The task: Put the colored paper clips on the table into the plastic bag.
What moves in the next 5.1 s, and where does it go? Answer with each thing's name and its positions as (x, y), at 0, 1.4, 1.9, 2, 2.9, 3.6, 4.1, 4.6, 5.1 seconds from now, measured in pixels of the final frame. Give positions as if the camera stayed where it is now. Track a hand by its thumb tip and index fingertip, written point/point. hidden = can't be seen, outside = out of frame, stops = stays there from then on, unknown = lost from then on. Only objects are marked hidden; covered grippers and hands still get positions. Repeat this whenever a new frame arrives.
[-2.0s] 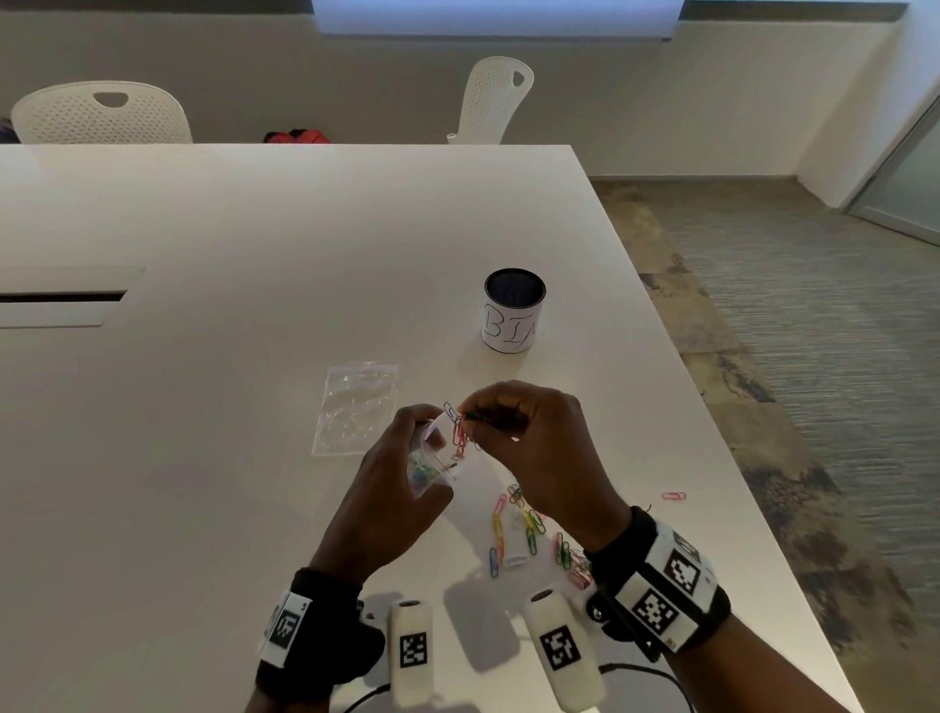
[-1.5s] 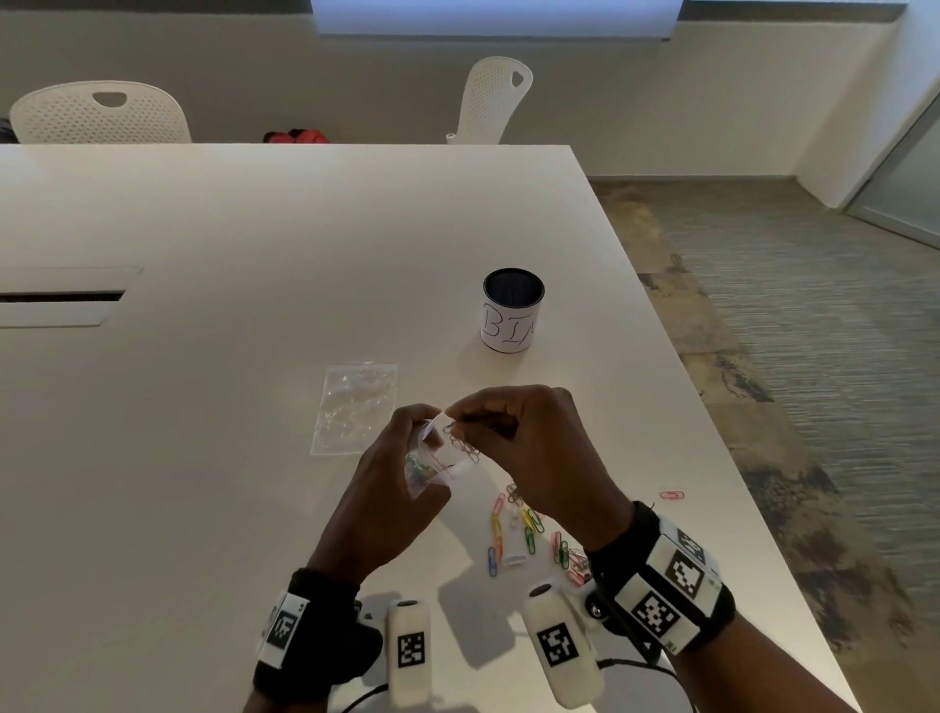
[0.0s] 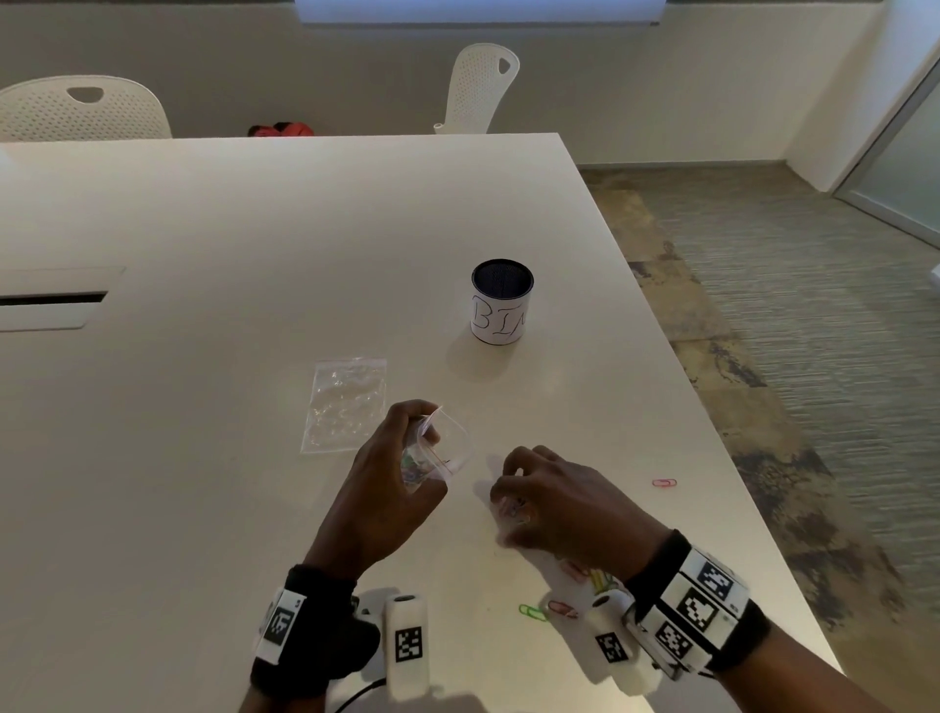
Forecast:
small clear zip plastic bag: (433, 450) (434, 455) (441, 457) (444, 460) (444, 457) (443, 459) (444, 460) (456, 471) (449, 468)
colored paper clips: (526, 517) (534, 516) (554, 534) (560, 539) (572, 542) (557, 523) (589, 548) (589, 548) (597, 553)
left hand: (440, 480)/(437, 419) (451, 483)/(442, 421) (451, 487)/(451, 426) (454, 490)/(451, 428) (450, 489)/(447, 426) (459, 486)/(450, 423) (450, 487)/(450, 425) (463, 503)/(466, 440) (455, 498)/(457, 436)
right hand: (506, 538)/(493, 501) (459, 425)/(440, 417) (547, 547)/(506, 480) (556, 570)/(502, 491) (534, 511)/(526, 517) (473, 446)/(461, 431) (573, 445)/(563, 435) (687, 527)/(649, 491) (641, 630)/(651, 538)

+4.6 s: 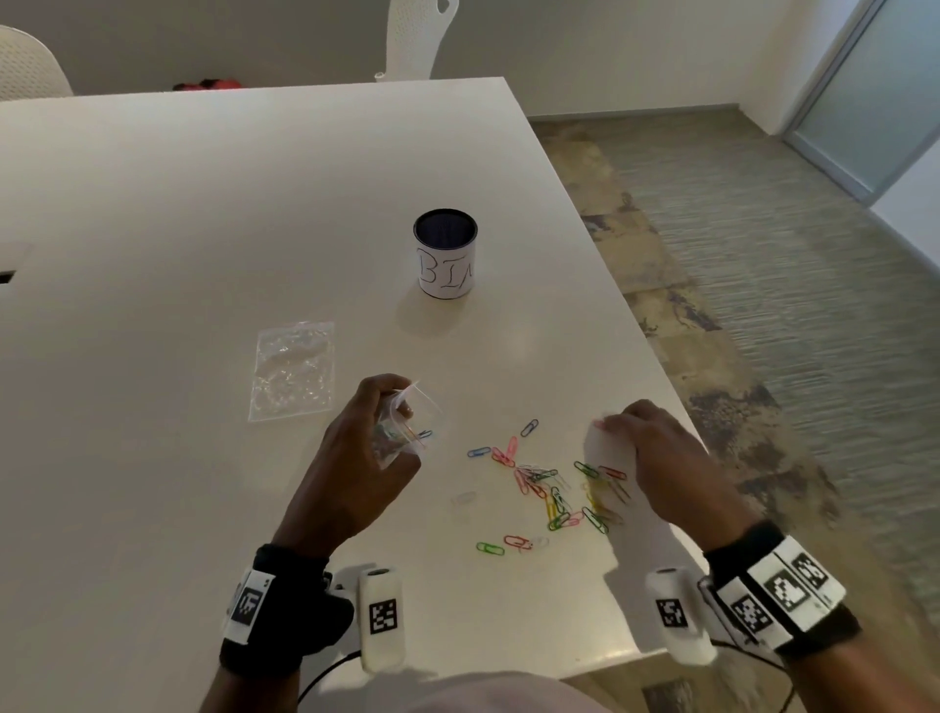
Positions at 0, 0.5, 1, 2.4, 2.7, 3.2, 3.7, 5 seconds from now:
small clear zip plastic bag: (402, 422) (396, 420) (385, 414) (371, 419) (378, 416) (374, 411) (380, 410) (390, 411)
colored paper clips: (546, 491) (549, 489) (509, 457) (391, 398) (480, 445) (480, 445) (490, 446) (496, 452)
left hand: (413, 453)/(411, 390) (404, 448)/(400, 387) (396, 446)/(386, 380) (391, 440)/(380, 379) (393, 440)/(380, 378) (385, 442)/(373, 377) (387, 442)/(380, 379) (398, 440)/(384, 375)
right hand: (633, 456)/(597, 427) (591, 553)/(599, 470) (507, 477)/(501, 444) (386, 406)/(365, 395) (398, 375)/(383, 374) (480, 556)/(444, 511) (489, 475)/(474, 433) (432, 378)/(434, 367)

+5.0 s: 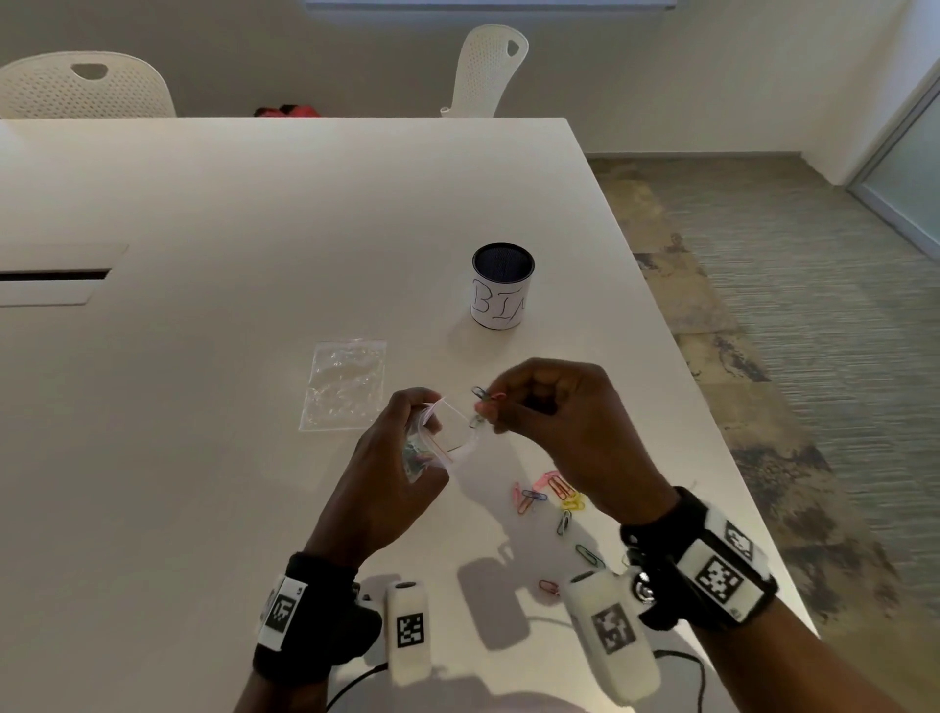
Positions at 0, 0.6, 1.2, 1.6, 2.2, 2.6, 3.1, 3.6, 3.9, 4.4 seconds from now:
colored paper clips: (543, 492) (553, 499) (553, 499) (551, 498) (525, 467) (518, 456) (447, 432) (508, 478) stops
right hand: (487, 412)/(490, 401) (506, 413)/(497, 406) (580, 621)/(613, 563) (547, 519)/(564, 473) (545, 447)/(537, 448) (521, 416)/(521, 408) (462, 424)/(447, 413) (457, 412)/(443, 407) (527, 423)/(519, 417) (511, 486)/(513, 471)

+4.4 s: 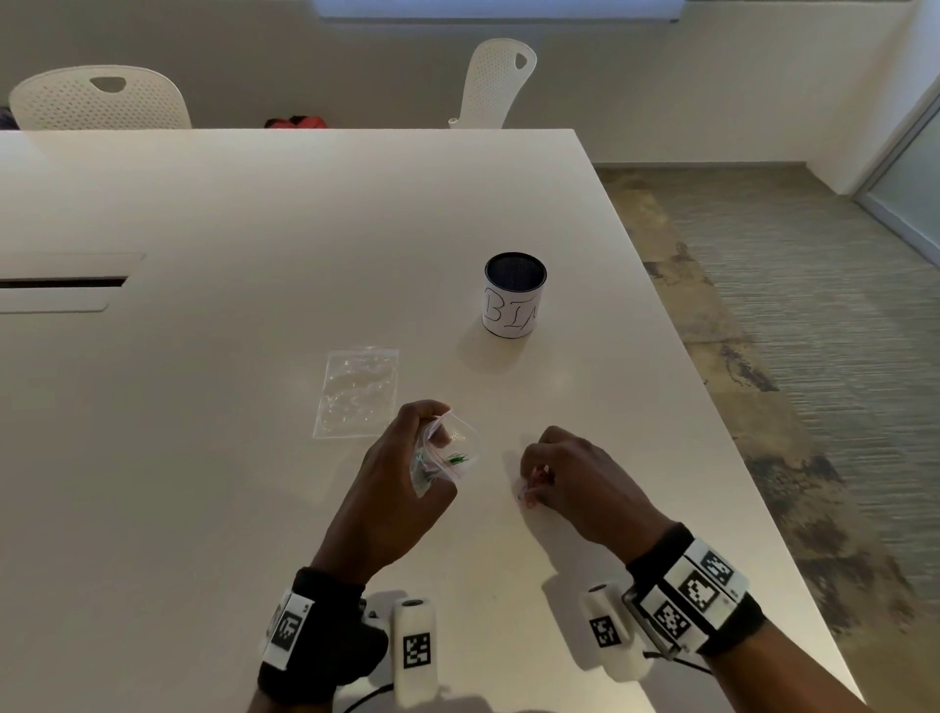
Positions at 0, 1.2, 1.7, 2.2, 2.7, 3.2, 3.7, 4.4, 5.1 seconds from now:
colored paper clips: (532, 485) (450, 443) (530, 491) (514, 497) (536, 491) (450, 446) (533, 490) (449, 460) (459, 442)
right hand: (525, 494)/(526, 480) (456, 438)/(450, 434) (525, 474)/(518, 436) (508, 498)/(516, 504) (536, 468)/(529, 467) (466, 433)/(457, 423) (523, 503)/(515, 439) (537, 490)/(532, 499) (470, 423)/(467, 411)

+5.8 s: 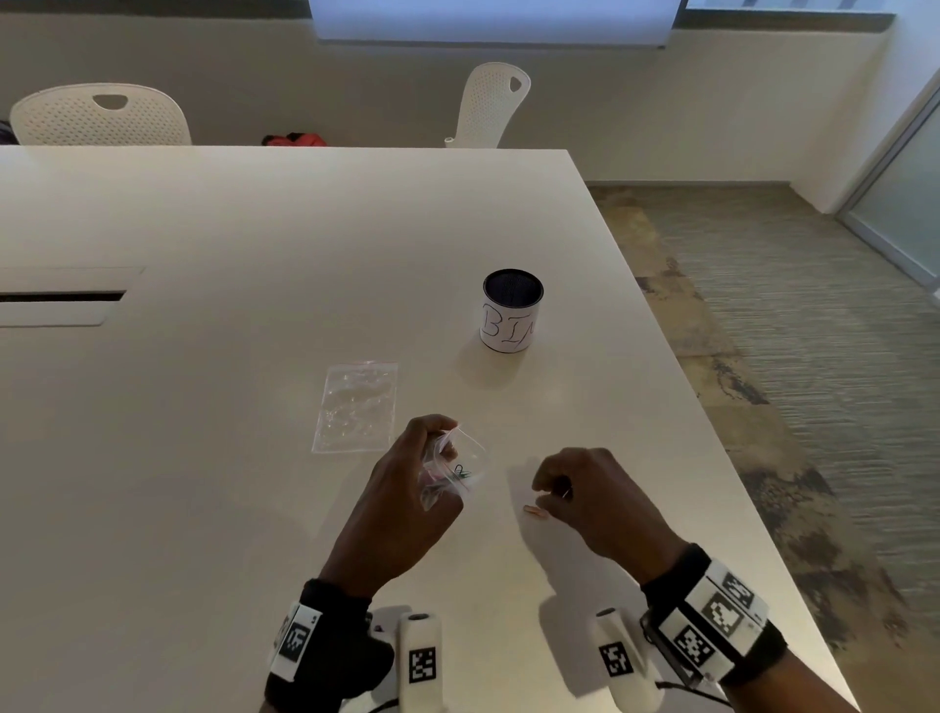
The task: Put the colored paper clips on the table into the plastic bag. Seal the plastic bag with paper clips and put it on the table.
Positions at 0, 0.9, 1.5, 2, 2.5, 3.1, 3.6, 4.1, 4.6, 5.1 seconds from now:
small clear zip plastic bag: (452, 466) (451, 466) (444, 468) (440, 469) (445, 453) (486, 473) (499, 510) stops
colored paper clips: (449, 473) (445, 475) (437, 477) (435, 471) (443, 456) (486, 481) (502, 531) (504, 522) stops
left hand: (454, 492)/(456, 430) (451, 491)/(454, 426) (456, 490)/(444, 426) (460, 501)/(443, 445) (448, 499)/(430, 488) (442, 462)/(448, 449) (471, 467)/(469, 458) (479, 458)/(478, 455) (496, 458)/(494, 446) (494, 454)/(490, 450)
right hand: (535, 502)/(533, 490) (537, 454)/(527, 451) (461, 437)/(454, 418) (436, 419)/(432, 413) (462, 418)/(461, 417) (524, 446)/(529, 442) (534, 462)/(533, 462) (532, 451)/(534, 454) (516, 454)/(526, 464) (509, 450)/(513, 455)

